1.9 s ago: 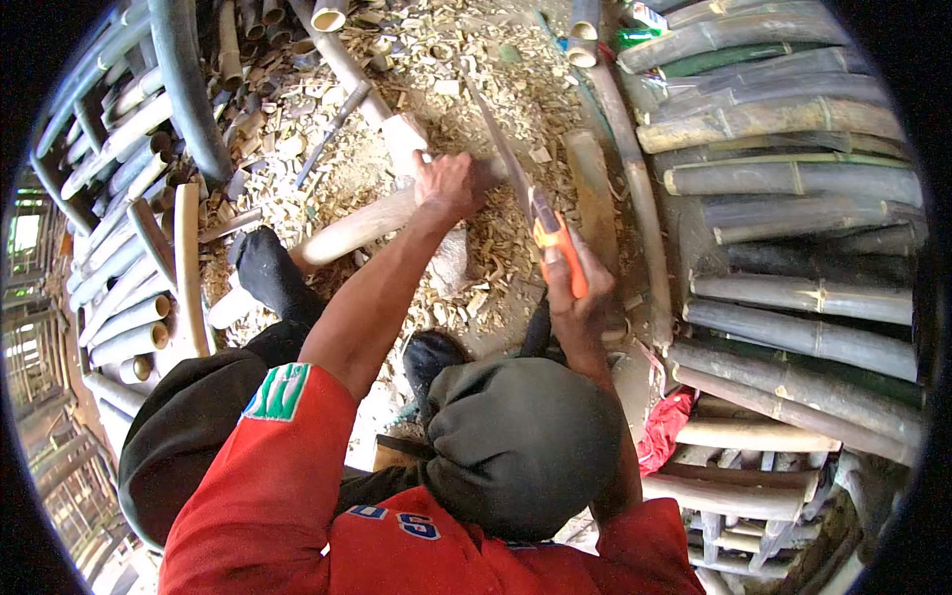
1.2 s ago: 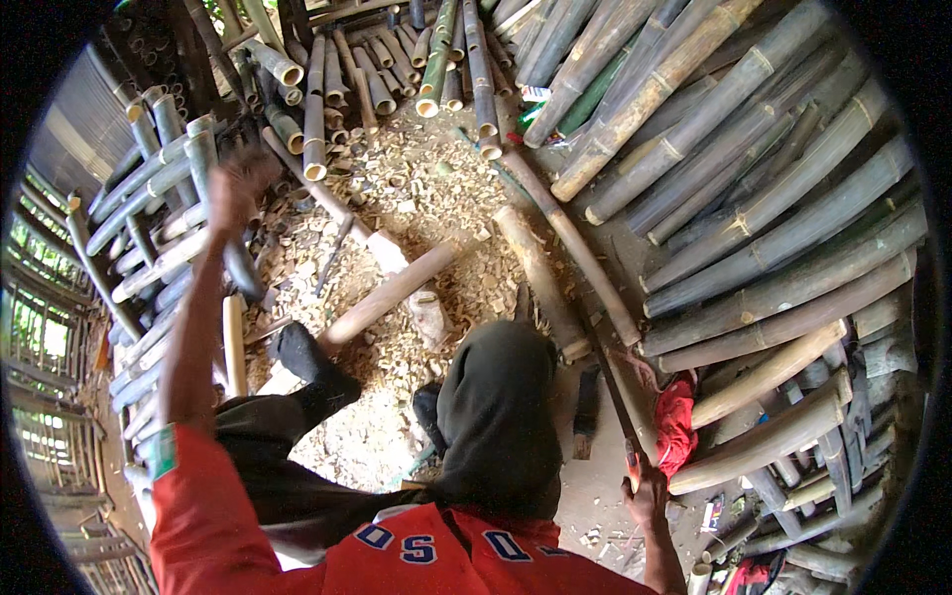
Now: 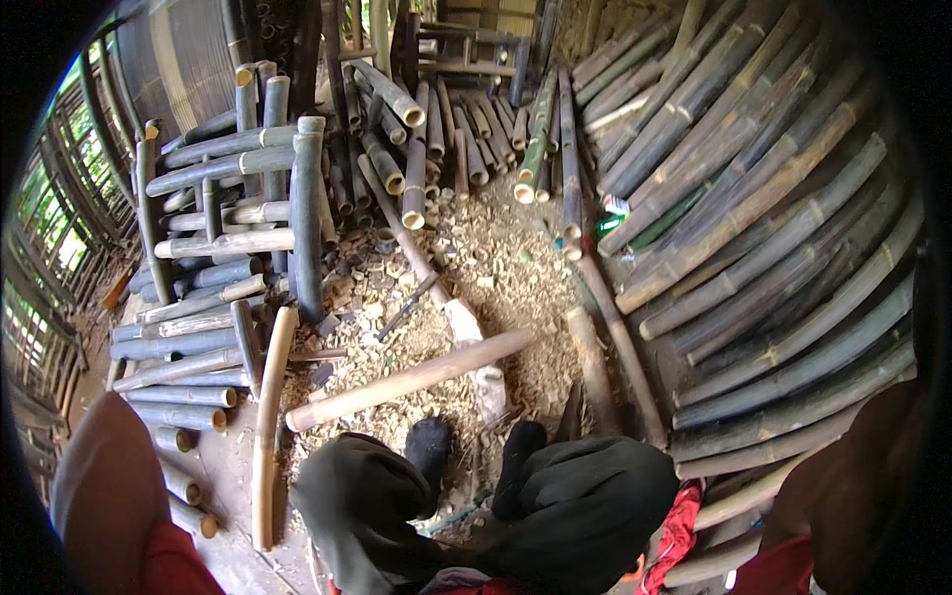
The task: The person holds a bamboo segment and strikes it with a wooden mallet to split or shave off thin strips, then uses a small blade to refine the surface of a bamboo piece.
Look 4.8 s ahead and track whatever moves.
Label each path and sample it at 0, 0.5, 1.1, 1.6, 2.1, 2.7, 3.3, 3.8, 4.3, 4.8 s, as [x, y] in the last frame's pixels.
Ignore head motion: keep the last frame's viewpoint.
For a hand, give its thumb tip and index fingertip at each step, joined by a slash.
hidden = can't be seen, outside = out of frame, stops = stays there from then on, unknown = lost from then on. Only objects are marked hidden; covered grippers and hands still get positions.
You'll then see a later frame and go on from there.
pale bamboo segment: [412, 379] [412, 379] [390, 379] [453, 368] [460, 412] [462, 407] [461, 411] [456, 397] stops
metal chisel: [408, 305] [408, 305] [408, 305] [408, 305] [408, 305] [389, 293] [381, 349] [353, 368] [434, 268] [468, 253]
rough wooden block: [479, 364] [479, 364] [483, 356] [461, 344] [444, 345] [464, 334] stops
left hand: [285, 469]/[281, 434] [384, 411]/[388, 406] [368, 366]/[367, 356] [462, 383]/[458, 365] [460, 425]/[448, 418] [390, 309]/[386, 302] [402, 375]/[381, 345] [355, 363]/[359, 371] [456, 270]/[454, 276] [492, 245]/[495, 248]
right hand: [730, 441]/[739, 419] [557, 318]/[556, 310] [493, 425]/[509, 395] [507, 370]/[500, 327] [499, 363]/[511, 334] [461, 425]/[463, 419] [459, 430]/[466, 423] [479, 374]/[482, 344] [508, 349]/[500, 321] [581, 399]/[604, 367]

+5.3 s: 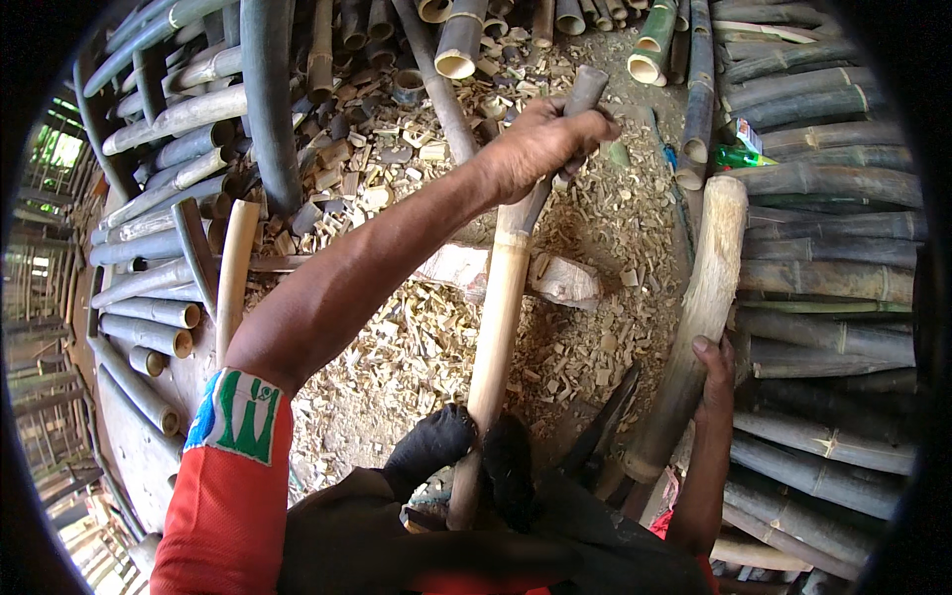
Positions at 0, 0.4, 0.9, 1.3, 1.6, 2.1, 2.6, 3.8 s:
thick wooden mallet club: [696, 327] [692, 310] [682, 280] [773, 210] [594, 85] [599, 80] [856, 249] [775, 317]
metal chisel: [562, 141] [574, 162] [548, 164] [553, 174] [543, 168] [531, 165] [495, 223] [619, 213]
left hand: [616, 136]/[613, 139] [633, 173]/[618, 150] [617, 155]/[605, 170] [611, 172]/[593, 186] [604, 166]/[592, 174] [583, 154]/[579, 172] [530, 197]/[526, 219] [664, 232]/[637, 235]
right hand: [698, 348]/[700, 315] [707, 359]/[682, 305] [681, 384]/[655, 312] [749, 321]/[761, 232] [692, 218]/[702, 101] [675, 219]/[681, 123] [810, 298]/[835, 234] [744, 354]/[752, 309]

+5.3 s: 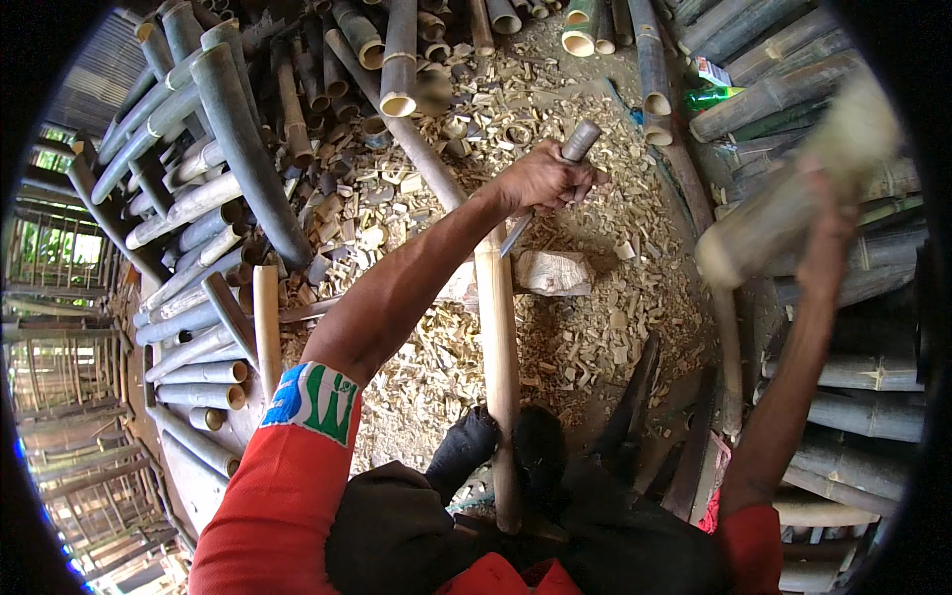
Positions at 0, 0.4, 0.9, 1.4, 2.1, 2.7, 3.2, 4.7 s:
pale bamboo segment: [500, 354] [500, 354] [500, 354] [500, 354] [491, 354] [489, 359] [488, 359] [485, 338]
thick wooden mallet club: [796, 186] [823, 181] [743, 182] [673, 237] [643, 278] stops
metal chisel: [547, 186] [540, 185] [535, 188] [547, 199] [566, 216] stops
thin bamboo strip: hidden hidden hidden hidden hidden [495, 281] [495, 286] [502, 241]
left hand: [595, 177]/[590, 187] [587, 174]/[585, 187] [579, 175]/[569, 181] [566, 214]/[551, 194] [423, 245]/[424, 244] [496, 260]/[490, 265] [501, 294]/[491, 298] [503, 287]/[496, 278]
right hand: [795, 193]/[794, 151] [822, 152]/[821, 142] [725, 192]/[737, 148] [659, 269]/[682, 225] [483, 200]/[502, 209] [483, 212]/[504, 214] [487, 259]/[503, 249] [493, 182]/[505, 169]

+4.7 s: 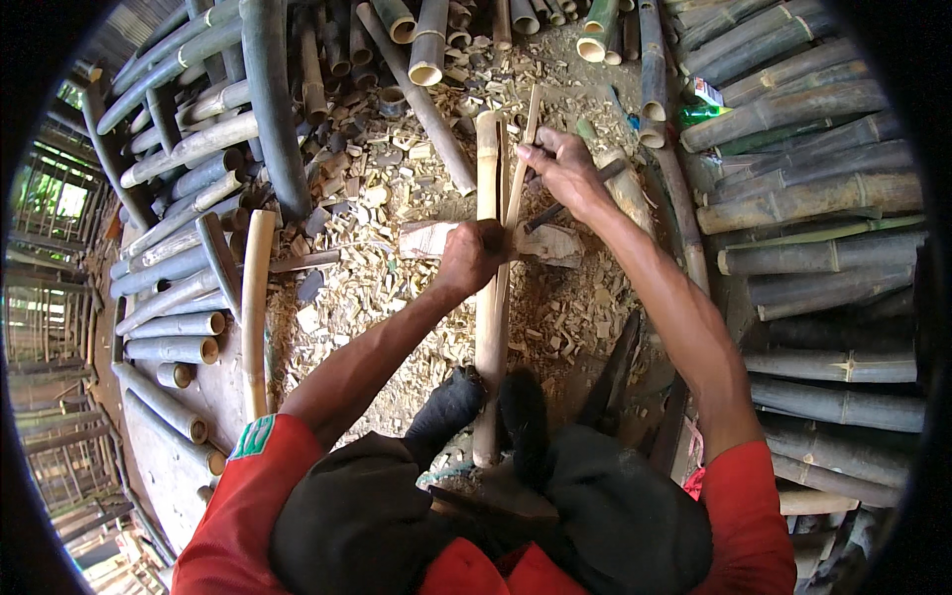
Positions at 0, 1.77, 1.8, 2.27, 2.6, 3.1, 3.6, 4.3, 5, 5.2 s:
pale bamboo segment: [489, 297] [488, 280] [488, 281] [490, 282] [481, 290] [471, 258] stops
metal chisel: [565, 201] [565, 201] [565, 201] [565, 201] [565, 201] [565, 201] [565, 201] [570, 190] [457, 259] [426, 275]
thin bamboo strip: [515, 208] [525, 212] [526, 211] [539, 230] [544, 231] [573, 224] [616, 246] [499, 190] [525, 189] [525, 189]
left hand: [510, 252]/[504, 243] [514, 344]/[499, 335] [516, 349]/[498, 337] [517, 365]/[504, 365] [514, 338]/[521, 372] [529, 350]/[522, 386] [545, 370]/[534, 407] [510, 252]/[505, 267] [457, 202]/[473, 205] [402, 221]/[426, 216]
right hand: [516, 152]/[526, 145] [503, 291]/[514, 297] [504, 291]/[515, 297] [517, 300]/[518, 308] [519, 295]/[521, 302] [536, 302]/[535, 317] [567, 319]/[559, 333] [543, 218]/[552, 204] [493, 350]/[497, 313] [614, 245]/[642, 221]

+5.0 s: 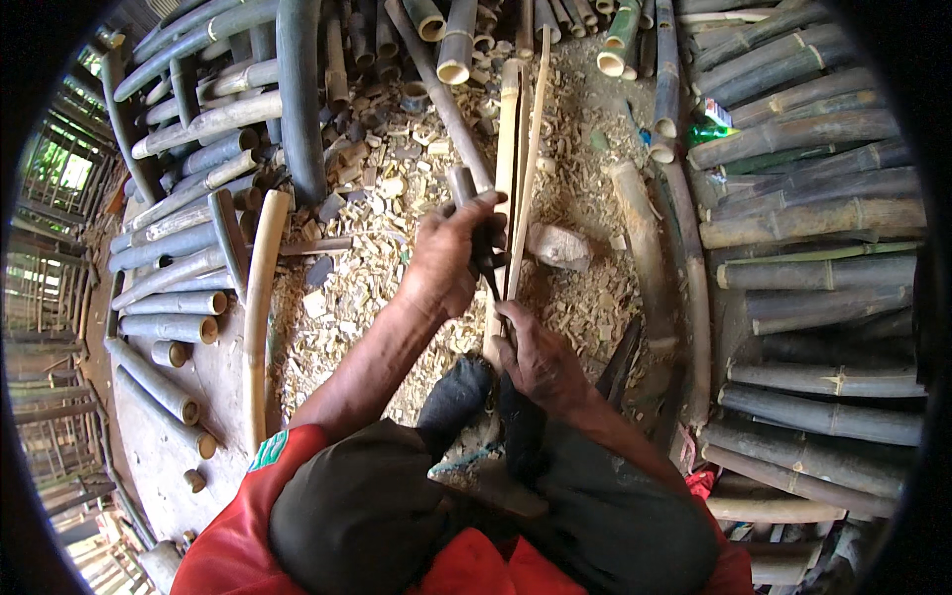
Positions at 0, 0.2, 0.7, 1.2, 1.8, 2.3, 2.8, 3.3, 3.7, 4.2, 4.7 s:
thick wooden mallet club: [647, 253] [647, 253] [643, 261] [622, 263] [552, 278] [576, 265] [763, 275] [725, 320] [713, 317] [655, 285] [716, 285]
metal chisel: [482, 250] [449, 264] [438, 314] [440, 316] [500, 328] [512, 320] [556, 394] [597, 332] [589, 337] [589, 331] [600, 316]
left hand: [485, 196]/[497, 201] [427, 210]/[450, 208] [425, 270]/[441, 283] [425, 271]/[441, 286] [522, 306]/[518, 326] [531, 306]/[522, 325] [561, 404]/[557, 390] [615, 333]/[602, 341] [608, 352]/[592, 356] [599, 349]/[589, 351] [605, 333]/[592, 332]
right hand: [505, 342]/[513, 306] [623, 251]/[650, 231] [646, 269]/[671, 250] [640, 303]/[657, 250] [604, 323]/[594, 221] [611, 317]/[599, 254] [716, 320]/[734, 263] [687, 359]/[702, 315] [681, 362]/[695, 314] [673, 366]/[701, 321] [691, 296]/[716, 282]

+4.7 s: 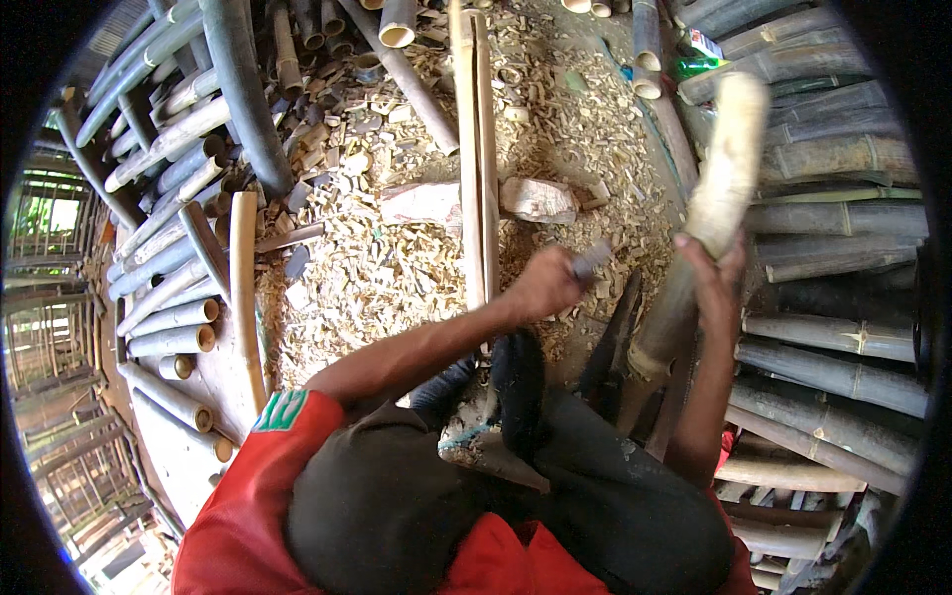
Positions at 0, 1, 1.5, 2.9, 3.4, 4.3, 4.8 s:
pale bamboo segment: [479, 201] [479, 201] [455, 189] [476, 180] [457, 197] [469, 244] [465, 261]
thick wooden mallet club: [710, 223] [590, 226] stops
metal chisel: [573, 272] [368, 276] [361, 288] stops
thin bamboo strip: [467, 164] [480, 178] [600, 91] hidden hidden hidden hidden
left hand: [589, 287]/[576, 287] [385, 267]/[365, 252] [506, 314]/[501, 304] unknown
right hand: [682, 237]/[711, 218] [468, 216]/[488, 212] [534, 185]/[530, 176] [461, 284]/[493, 279] [472, 269]/[493, 271] [464, 331]/[499, 319] [462, 318]/[495, 308]

